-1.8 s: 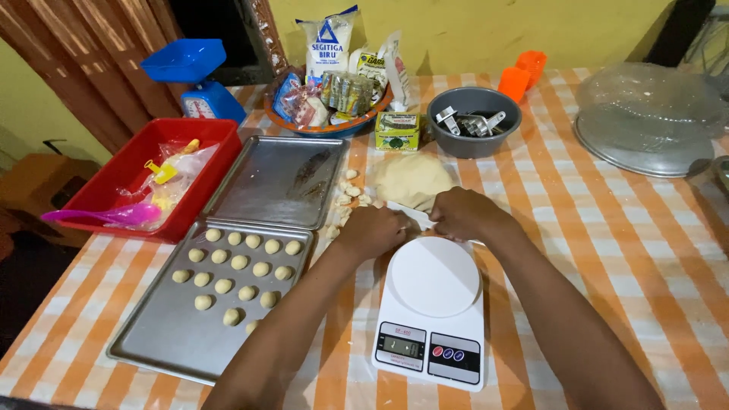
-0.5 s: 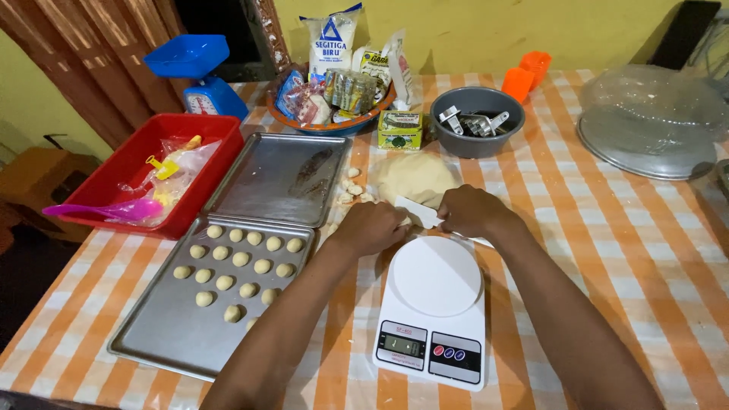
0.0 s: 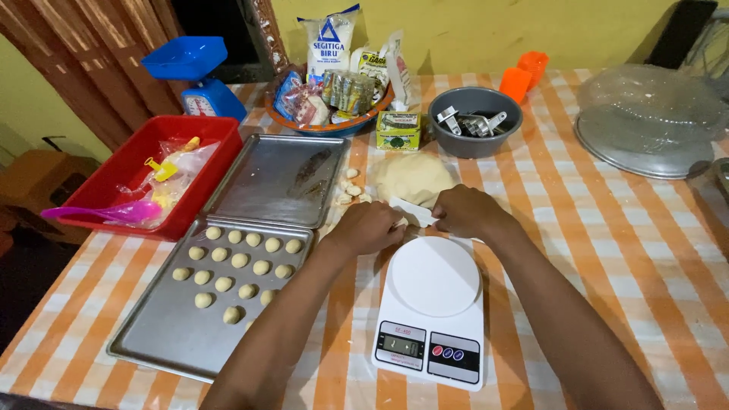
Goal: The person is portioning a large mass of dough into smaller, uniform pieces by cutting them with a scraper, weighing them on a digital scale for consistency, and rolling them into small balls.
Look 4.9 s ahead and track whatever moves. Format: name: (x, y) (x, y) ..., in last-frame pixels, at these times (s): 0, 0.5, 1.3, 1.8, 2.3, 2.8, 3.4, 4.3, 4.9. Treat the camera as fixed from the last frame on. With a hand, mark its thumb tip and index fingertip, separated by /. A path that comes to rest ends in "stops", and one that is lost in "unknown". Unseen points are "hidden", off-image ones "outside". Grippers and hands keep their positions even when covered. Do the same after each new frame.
white plastic spatula: (433, 219) (433, 217) (427, 218) (468, 207) (498, 214) stops
small dough piece: hidden hidden hidden (407, 204) (412, 194) (410, 193) (421, 185) (431, 206) (435, 258)
left hand: (404, 228)/(393, 230) (403, 224)/(389, 227) (408, 228)/(404, 229) (401, 204)/(389, 226) (407, 210)/(406, 196) (416, 198)/(413, 179) (411, 191)/(424, 165) (421, 213)/(408, 204) (393, 230)/(395, 232)
right hand: (438, 228)/(435, 221) (440, 228)/(437, 220) (433, 228)/(433, 226) (478, 204)/(475, 203) (399, 204)/(393, 192) (406, 189)/(398, 210) (412, 181)/(396, 179) (433, 214)/(428, 210) (443, 258)/(424, 255)

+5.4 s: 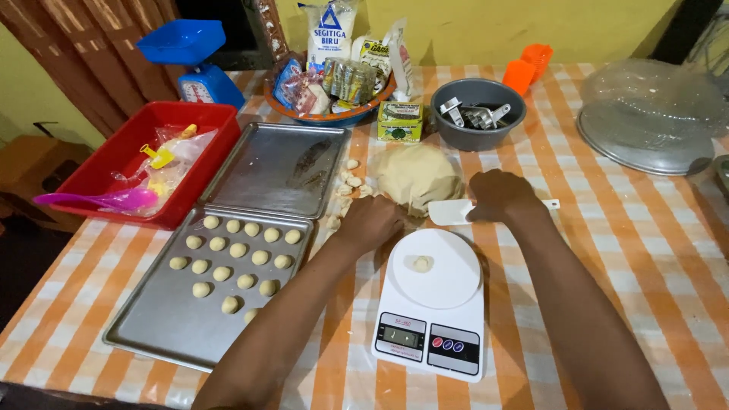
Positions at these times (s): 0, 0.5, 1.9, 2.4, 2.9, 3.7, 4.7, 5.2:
white plastic spatula: (472, 210) (469, 210) (469, 209) (470, 208) (475, 201) (464, 186) (436, 208) (447, 215)
left hand: (398, 223)/(390, 230) (397, 221)/(389, 232) (428, 259)/(422, 247) (365, 245)/(371, 233) (373, 237)/(364, 221) (421, 203)/(417, 203) (407, 219)/(404, 220) (412, 208)/(405, 205)
right hand: (469, 218)/(474, 200) (465, 226)/(468, 202) (464, 214)/(469, 210) (464, 212)/(467, 208) (471, 201)/(466, 192) (459, 184)/(451, 169) (430, 212)/(428, 210) (436, 218)/(439, 220)

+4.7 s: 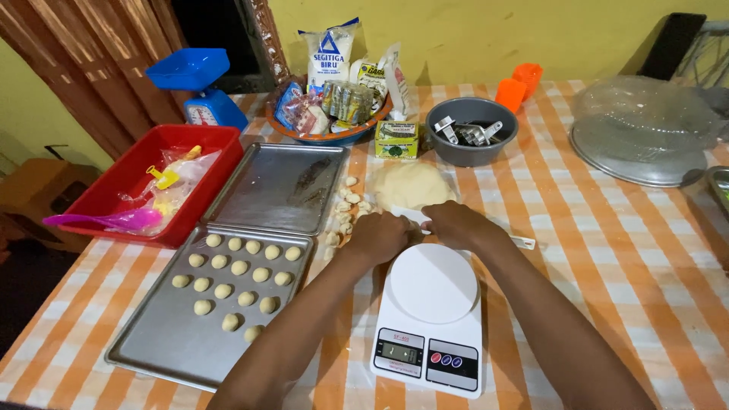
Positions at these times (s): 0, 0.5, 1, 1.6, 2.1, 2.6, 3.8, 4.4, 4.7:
white plastic spatula: (431, 222) (441, 229) (455, 228) stops
small dough piece: hidden (411, 211) (415, 191) (404, 200) (417, 189) (412, 202) (430, 271) stops
left hand: (405, 234)/(402, 235) (408, 223)/(402, 220) (406, 214)/(410, 192) (408, 206)/(406, 193) (414, 206)/(412, 182) (418, 211)/(405, 201) (383, 232)/(383, 237) (393, 237)/(386, 241) (394, 237)/(386, 242)
right hand: (426, 226)/(425, 225) (432, 232)/(436, 234) (410, 201)/(412, 180) (403, 208)/(402, 198) (416, 198)/(419, 181) (412, 203)/(410, 187) (433, 270)/(427, 266) (458, 241)/(458, 223) (457, 239)/(459, 223)

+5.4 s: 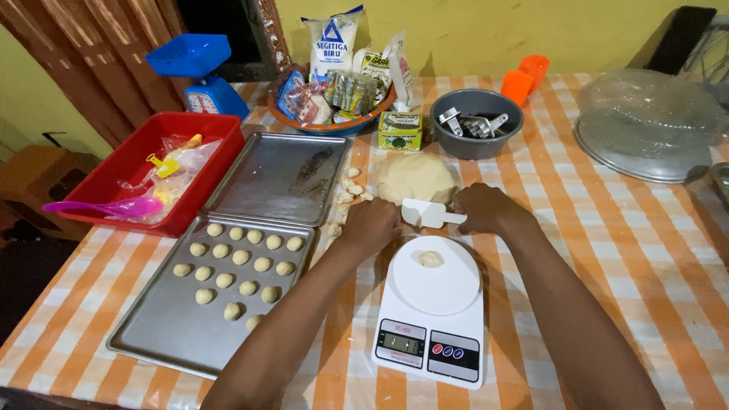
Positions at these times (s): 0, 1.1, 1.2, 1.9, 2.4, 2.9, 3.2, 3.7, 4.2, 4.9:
white plastic spatula: (456, 218) (455, 216) (455, 217) (458, 215) (472, 188) (471, 195) (469, 192) (474, 191) (451, 210) (451, 218)
left hand: (398, 228)/(391, 233) (422, 263)/(431, 249) (420, 262)/(428, 252) (374, 231)/(370, 225) (376, 243)/(372, 227) (382, 245)/(380, 232) (414, 220)/(392, 226) (424, 221)/(406, 223) (413, 223)/(404, 227) (423, 223)/(416, 223)
right hand: (460, 234)/(463, 217) (454, 231)/(466, 220) (457, 233)/(469, 221) (456, 224)/(462, 216) (475, 202)/(472, 194) (468, 209)/(469, 205) (471, 202)/(469, 199) (479, 197)/(469, 185) (452, 215)/(449, 210) (451, 224)/(449, 219)

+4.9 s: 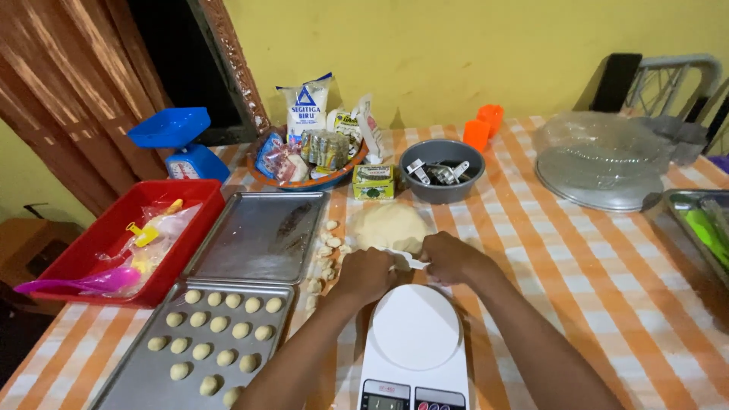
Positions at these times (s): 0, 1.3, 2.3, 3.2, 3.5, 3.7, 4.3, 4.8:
white plastic spatula: (423, 265) (432, 260) (410, 226) (419, 220) (426, 215) (425, 215) (421, 224) (423, 223)
small dough piece: hidden (384, 239) (386, 241) (393, 230) (393, 229) (397, 234) (409, 245) (413, 288)
left hand: (397, 272)/(392, 272) (377, 248)/(379, 247) (390, 252)/(392, 237) (395, 239)/(400, 222) (396, 238)/(396, 228) (399, 246)/(399, 237) (394, 251)/(404, 247) (400, 295)/(407, 290)
right hand: (427, 269)/(425, 264) (437, 261)/(434, 253) (394, 237)/(395, 245) (402, 228)/(401, 232) (403, 227)/(404, 224) (409, 226)/(405, 221) (412, 235)/(411, 230) (414, 235)/(407, 232)

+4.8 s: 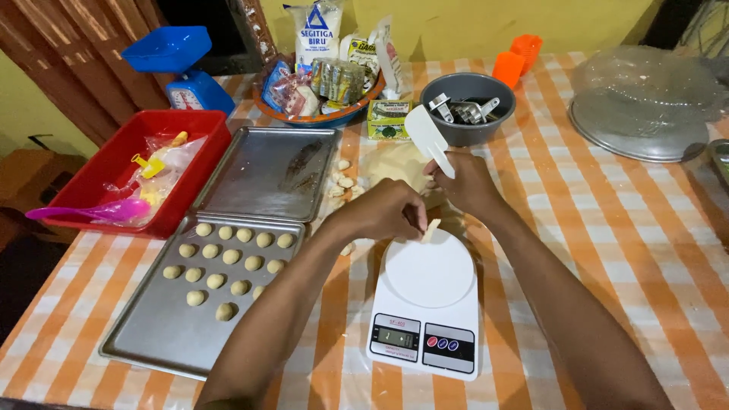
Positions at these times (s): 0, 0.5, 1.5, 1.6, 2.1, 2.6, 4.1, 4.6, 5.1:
white plastic spatula: (444, 164) (444, 164) (427, 185) (426, 184) (433, 177) (444, 192) stops
left hand: (417, 236)/(424, 232) (424, 214)/(422, 225) (398, 216)/(393, 217) (397, 217)/(394, 219) (398, 211)/(402, 208) (413, 207)/(406, 201) (412, 200)/(402, 202) stops
right hand: (433, 176)/(426, 173) (432, 173)/(427, 168) (420, 191)/(423, 190) (420, 190)/(422, 190) (427, 180)/(430, 180) (435, 180)/(436, 186) (428, 180)/(440, 190) (431, 183)/(441, 187) (434, 186)/(445, 195)

